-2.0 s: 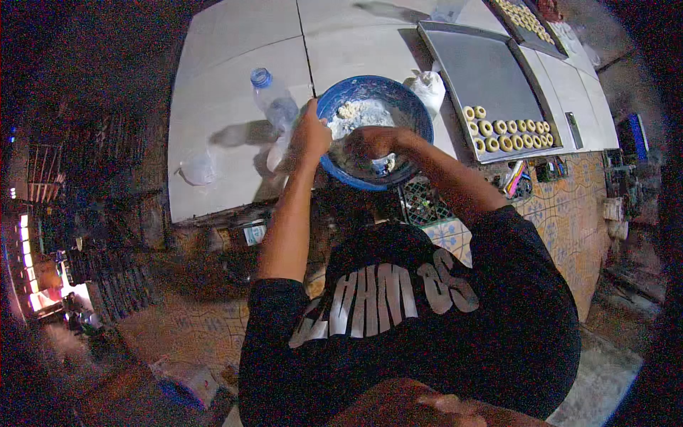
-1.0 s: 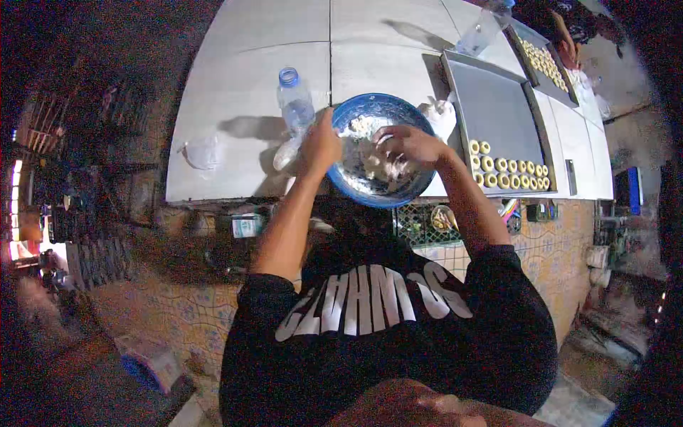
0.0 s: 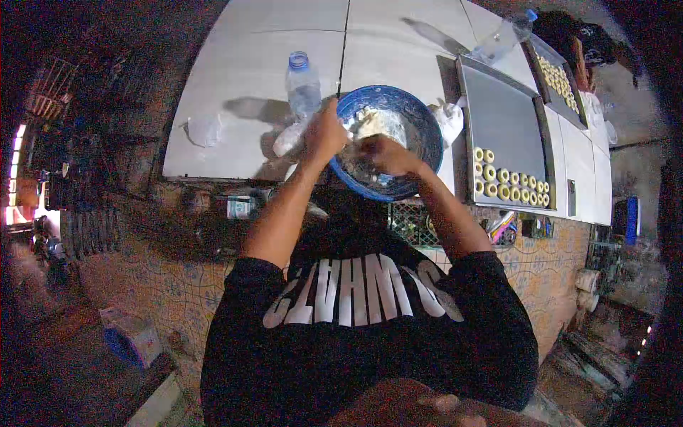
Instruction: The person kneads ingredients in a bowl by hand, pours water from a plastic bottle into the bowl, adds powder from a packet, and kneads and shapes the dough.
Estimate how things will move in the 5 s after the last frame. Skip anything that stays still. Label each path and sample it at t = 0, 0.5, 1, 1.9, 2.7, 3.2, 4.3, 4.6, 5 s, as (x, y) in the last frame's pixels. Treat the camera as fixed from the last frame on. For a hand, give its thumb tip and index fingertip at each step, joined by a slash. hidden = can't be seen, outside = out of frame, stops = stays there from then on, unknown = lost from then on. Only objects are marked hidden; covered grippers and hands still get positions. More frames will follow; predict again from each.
pale crumbly dough: (371, 130) (360, 138) (364, 139) (363, 136) (358, 142) (365, 127) (365, 144) (368, 137) (364, 135)
right hand: (360, 164)/(356, 153) (395, 145)/(396, 137) (394, 146)/(393, 138) (384, 125)/(383, 119) (370, 128)/(374, 118) (370, 144)/(369, 125) (370, 153)/(363, 127) (371, 152)/(375, 151) (360, 150)/(364, 142)

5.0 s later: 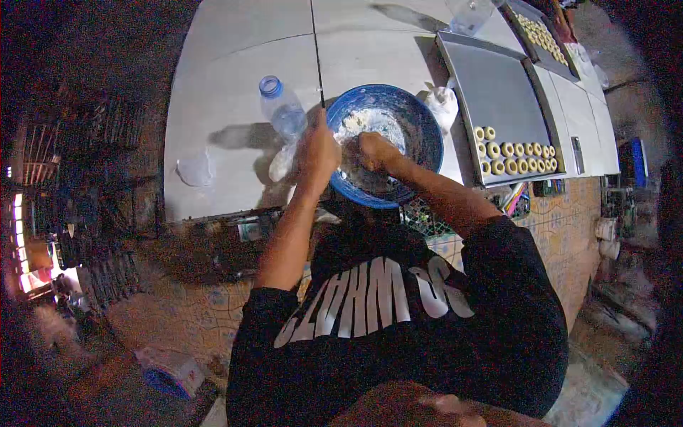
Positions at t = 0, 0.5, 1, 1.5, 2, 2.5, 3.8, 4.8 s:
small open clear plastic water bottle: (283, 109) (283, 109) (283, 109) (283, 109) (286, 100) (307, 118) (290, 112) (287, 110)
pale crumbly dough: (359, 141) (360, 159) (358, 150) stops
left hand: (328, 134)/(320, 109) (327, 136)/(318, 111) (329, 136)/(317, 111) (280, 139)/(268, 135) (310, 107)/(283, 86) (328, 127)/(335, 97) (331, 126)/(352, 117) (322, 123)/(341, 114)
right hand: (357, 158)/(360, 148) (377, 156)/(372, 162) (370, 161)/(374, 156) (379, 160)/(377, 148) (391, 145)/(388, 131) (392, 145)/(386, 129) (395, 139)/(395, 130) (402, 140)/(398, 127)

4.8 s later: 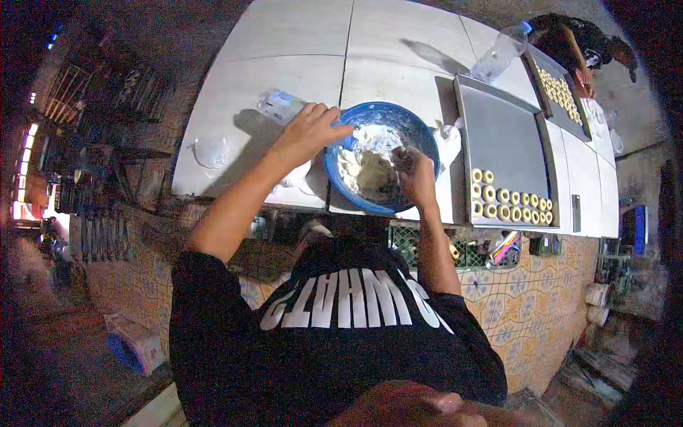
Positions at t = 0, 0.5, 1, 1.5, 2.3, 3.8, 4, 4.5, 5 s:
pale crumbly dough: (365, 169) (365, 169) (365, 169) (364, 161) (370, 153) (388, 167) (387, 176) (381, 138) (357, 151)
left hand: (330, 134)/(348, 130) (323, 133)/(346, 117) (308, 108)/(287, 87) (314, 159)/(301, 136) (339, 168)/(325, 130) stops
right hand: (400, 166)/(399, 154) (393, 164)/(396, 156) (394, 167)/(397, 155) (391, 154)/(387, 143) (349, 168)/(351, 165) (385, 179)/(391, 164) (384, 180)/(391, 170) (379, 140)/(374, 128) (370, 163)/(364, 148)

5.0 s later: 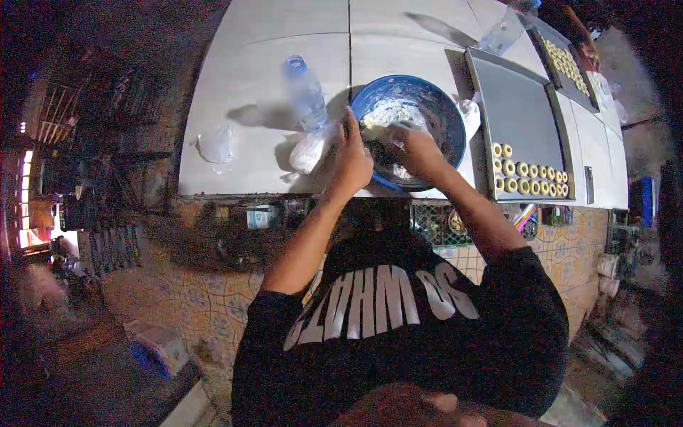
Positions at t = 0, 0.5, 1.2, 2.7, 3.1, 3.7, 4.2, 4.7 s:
blue plastic mixing bowl: (407, 132) (406, 133) (406, 133) (411, 140) (413, 151) (413, 155) stops
pale crumbly dough: (380, 131) (385, 136) (392, 135) (393, 141) (396, 141) (386, 141) (392, 152) (393, 152)
left hand: (364, 148)/(345, 106) (361, 145)/(340, 109) (364, 145)/(349, 106) (366, 139)/(353, 97) (367, 142)/(356, 101) (364, 141)/(362, 109) (364, 138)/(370, 110) (370, 137)/(372, 111)
right hand: (393, 144)/(386, 127) (386, 167)/(384, 159) (404, 163)/(402, 156) (393, 171)/(386, 162) (407, 134)/(394, 133) (404, 164)/(403, 159) (390, 181)/(387, 174) (417, 164)/(413, 157)

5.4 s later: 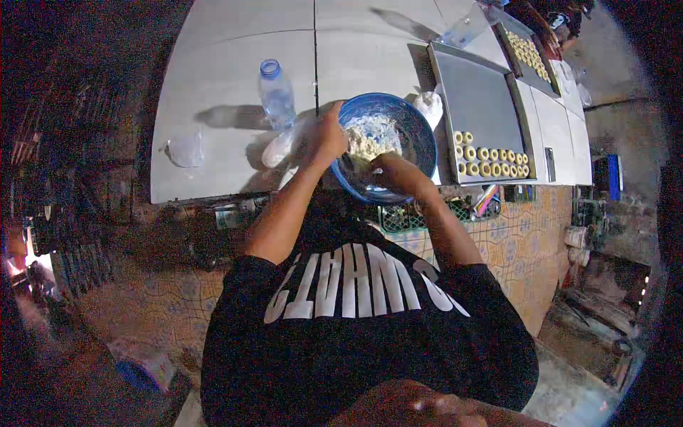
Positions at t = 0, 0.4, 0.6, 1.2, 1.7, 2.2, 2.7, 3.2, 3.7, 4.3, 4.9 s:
pale crumbly dough: (366, 149) (369, 137) (365, 151) (362, 144) (367, 152) (365, 148) (371, 150) (367, 143) (364, 156) (356, 161) (356, 161)
left hand: (341, 127)/(343, 102) (340, 127)/(344, 101) (341, 128)/(346, 101) (337, 125)/(340, 101) (335, 128)/(344, 102) (338, 124)/(347, 104) (341, 128)/(349, 105) (340, 127)/(347, 103) (343, 129)/(348, 103) (338, 134)/(328, 112) (277, 154)/(267, 141)
right hand: (377, 176)/(374, 174) (355, 160)/(351, 146) (364, 184)/(362, 170) (349, 155)/(357, 137) (376, 182)/(362, 170) (359, 187)/(347, 161) (382, 126)/(384, 128) (338, 156)/(337, 138) (380, 176)/(371, 167) (407, 175)/(407, 156) (376, 168)/(375, 155)

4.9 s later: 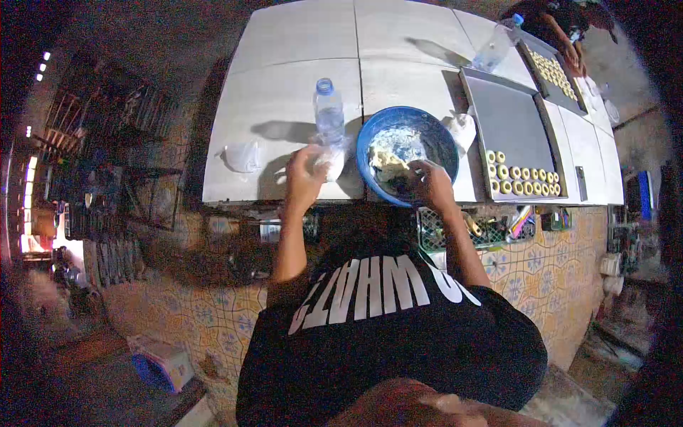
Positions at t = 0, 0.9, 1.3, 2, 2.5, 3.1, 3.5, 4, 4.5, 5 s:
clear packet of white powder: (332, 163) (339, 161) (334, 154) (368, 145) (381, 139) (385, 142) (381, 138) (386, 134) stops
left hand: (325, 161)/(317, 149) (330, 152)/(326, 146) (325, 144)/(323, 138) (362, 153)/(374, 133) (366, 139)/(382, 129) (370, 142)/(387, 128) (371, 143)/(380, 133) (375, 146)/(389, 134) (375, 148)/(392, 132) (375, 151)/(391, 140)
right hand: (415, 180)/(414, 168) (420, 184)/(418, 168) (426, 182)/(421, 165) (421, 179)/(420, 167) (418, 177)/(418, 166) (421, 176)/(421, 166) (420, 177)/(421, 167) (419, 179)/(416, 166) (407, 155)/(407, 150) (403, 141)/(400, 143)

